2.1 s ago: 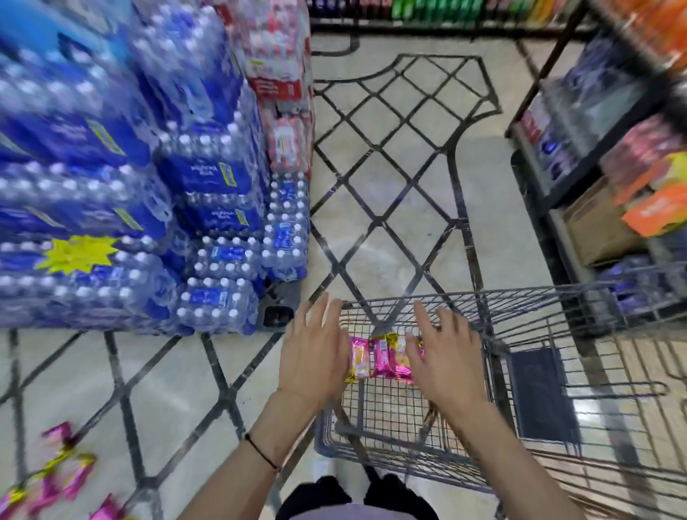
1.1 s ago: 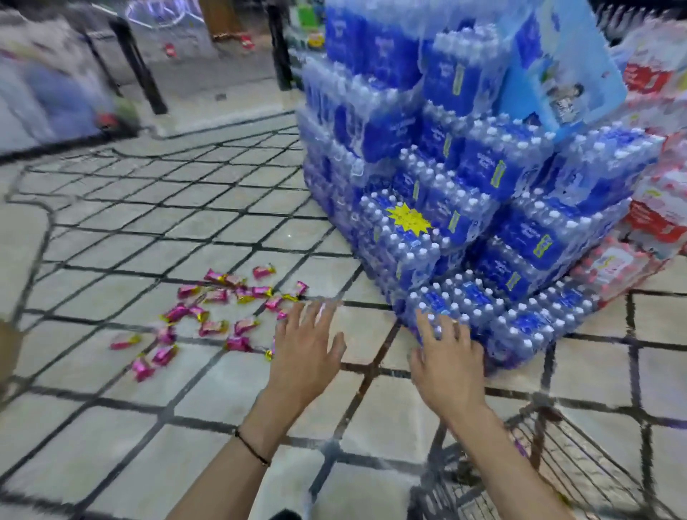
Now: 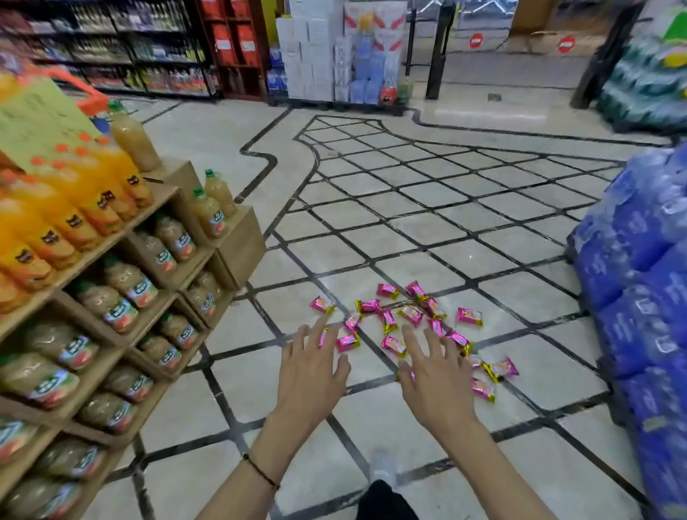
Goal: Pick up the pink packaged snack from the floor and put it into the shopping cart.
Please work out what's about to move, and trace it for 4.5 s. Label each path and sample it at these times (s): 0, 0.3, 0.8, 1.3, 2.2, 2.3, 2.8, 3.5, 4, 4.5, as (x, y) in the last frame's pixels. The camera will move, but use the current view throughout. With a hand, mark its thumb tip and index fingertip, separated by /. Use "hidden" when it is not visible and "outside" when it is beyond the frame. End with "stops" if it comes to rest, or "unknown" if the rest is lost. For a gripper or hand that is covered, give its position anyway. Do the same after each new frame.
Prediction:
pink and gold snack packet: (323, 338) (323, 338) (323, 338) (323, 338) (323, 338) (323, 338) (321, 337) (310, 286) (308, 206) (325, 150)
pink and gold snack packet: (348, 342) (348, 342) (348, 342) (348, 342) (348, 342) (348, 342) (348, 342) (339, 288) (351, 204) (374, 149)
left hand: (343, 358)/(336, 332) (343, 282)/(335, 264) (331, 248)/(326, 239) (325, 264)/(321, 264) (333, 337)/(328, 329) (333, 338)/(328, 329) (326, 344)/(324, 330) (315, 291)/(315, 277) (313, 213)/(315, 196) (331, 159)/(333, 139)
right hand: (406, 370)/(411, 335) (385, 299)/(389, 271) (359, 260)/(362, 242) (354, 277)/(355, 266) (348, 349)/(340, 337) (350, 348)/(341, 337) (352, 348)/(347, 337) (338, 296)/(342, 284) (347, 210)/(359, 195) (367, 156)/(379, 142)

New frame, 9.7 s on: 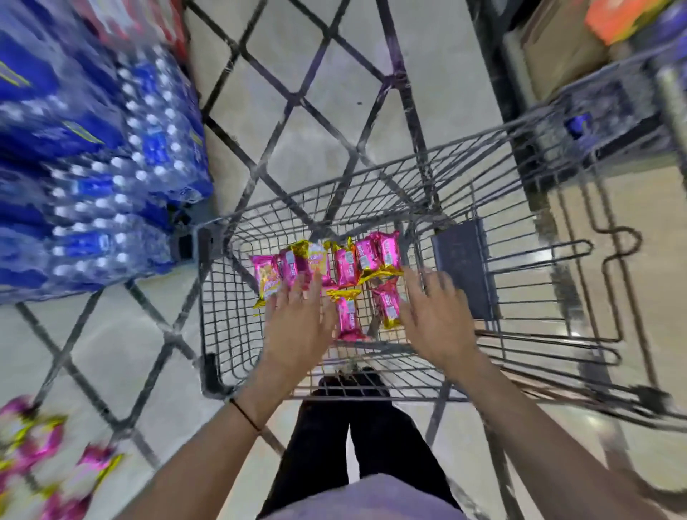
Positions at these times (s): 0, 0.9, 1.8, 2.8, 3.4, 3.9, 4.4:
left hand: (330, 303)/(314, 274) outside outside unknown
right hand: (403, 301)/(411, 270) (246, 503)/(238, 407) outside outside outside outside outside

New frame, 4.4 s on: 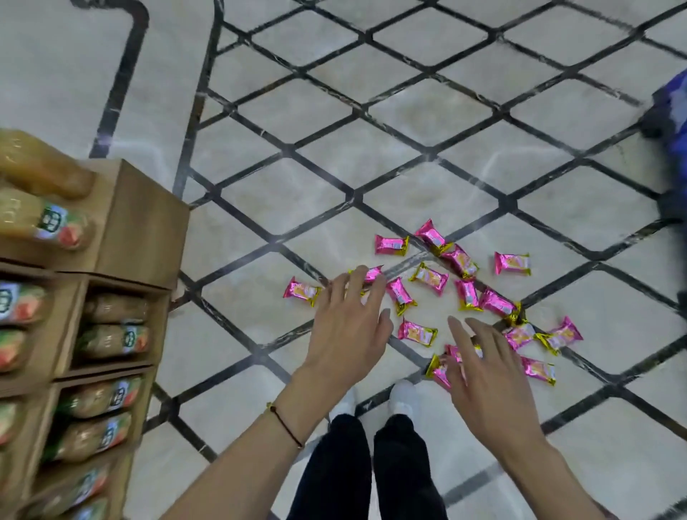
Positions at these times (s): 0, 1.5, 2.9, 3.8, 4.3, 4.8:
pink and gold snack packet: hidden (351, 308) (385, 253) (523, 287) outside hidden
pink and gold snack packet: (416, 332) (406, 330) (576, 255) outside hidden hidden
left hand: (382, 310)/(377, 279) (356, 314)/(353, 295) (411, 286)/(394, 198) (589, 359)/(526, 189) outside unknown
right hand: (455, 361)/(456, 324) (404, 339)/(405, 317) (549, 276)/(609, 213) outside unknown

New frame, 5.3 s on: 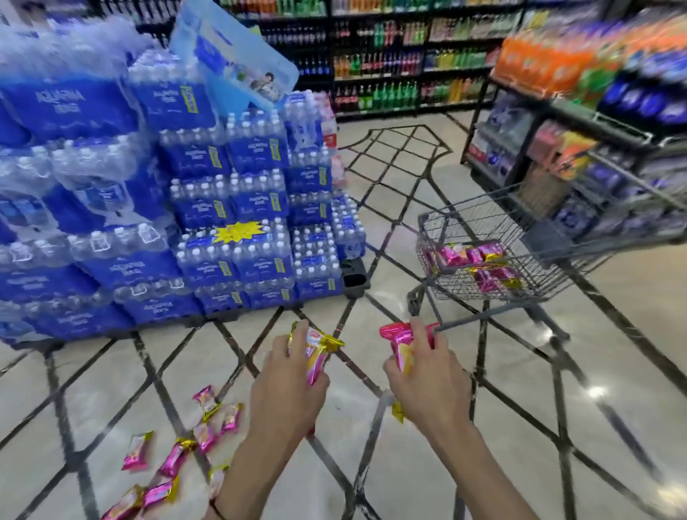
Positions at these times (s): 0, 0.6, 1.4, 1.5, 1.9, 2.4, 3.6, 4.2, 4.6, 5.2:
pink and gold snack packet: (317, 352) (457, 273) (504, 190) (504, 190) (492, 193) (454, 254) (450, 262) (469, 229) (488, 198) hidden
pink and gold snack packet: (406, 348) (531, 294) (558, 205) (551, 200) (524, 193) (480, 247) (466, 275) (466, 275) (466, 275) hidden
left hand: (322, 369)/(305, 320) (459, 284)/(448, 246) (508, 195)/(500, 174) (510, 195)/(499, 173) (501, 193)/(478, 181) (463, 252)/(444, 244) (454, 256)/(443, 255) (477, 200)/(467, 195) (472, 180)/(458, 177) (470, 235)/(451, 241)
right hand: (390, 353)/(415, 314) (520, 294)/(543, 275) (550, 204)/(567, 193) (545, 200)/(558, 188) (522, 194)/(523, 183) (480, 247)/(479, 237) (479, 253)/(479, 247) (499, 193)/(495, 190) (491, 171)/(484, 169) (471, 205)/(449, 207)

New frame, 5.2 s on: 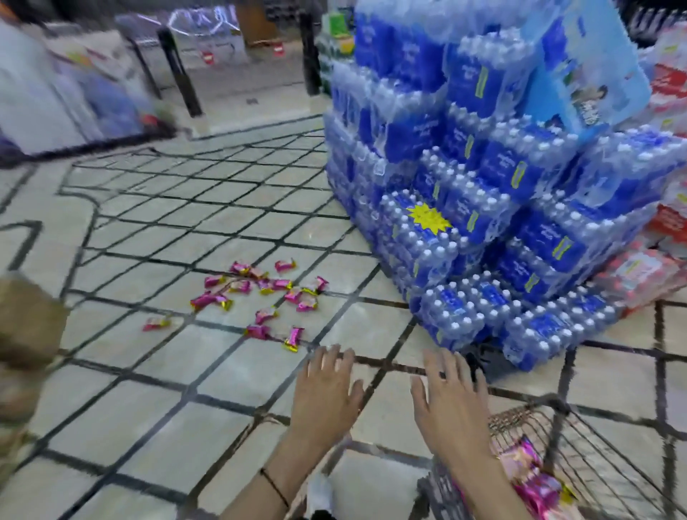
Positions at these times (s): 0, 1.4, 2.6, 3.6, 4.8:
pink and gold snack packet: (258, 331) (258, 331) (258, 331) (255, 334) (212, 217)
pink and gold snack packet: (293, 339) (293, 339) (293, 339) (292, 334) (262, 227)
left hand: (358, 385)/(349, 362) (185, 262)/(181, 256) (253, 299)/(251, 296) (256, 342)/(260, 328) (217, 223)/(210, 207)
right hand: (415, 380)/(425, 359) (231, 277)/(241, 264) (276, 306)/(282, 299) (283, 335)/(289, 323) (250, 224)/(259, 210)

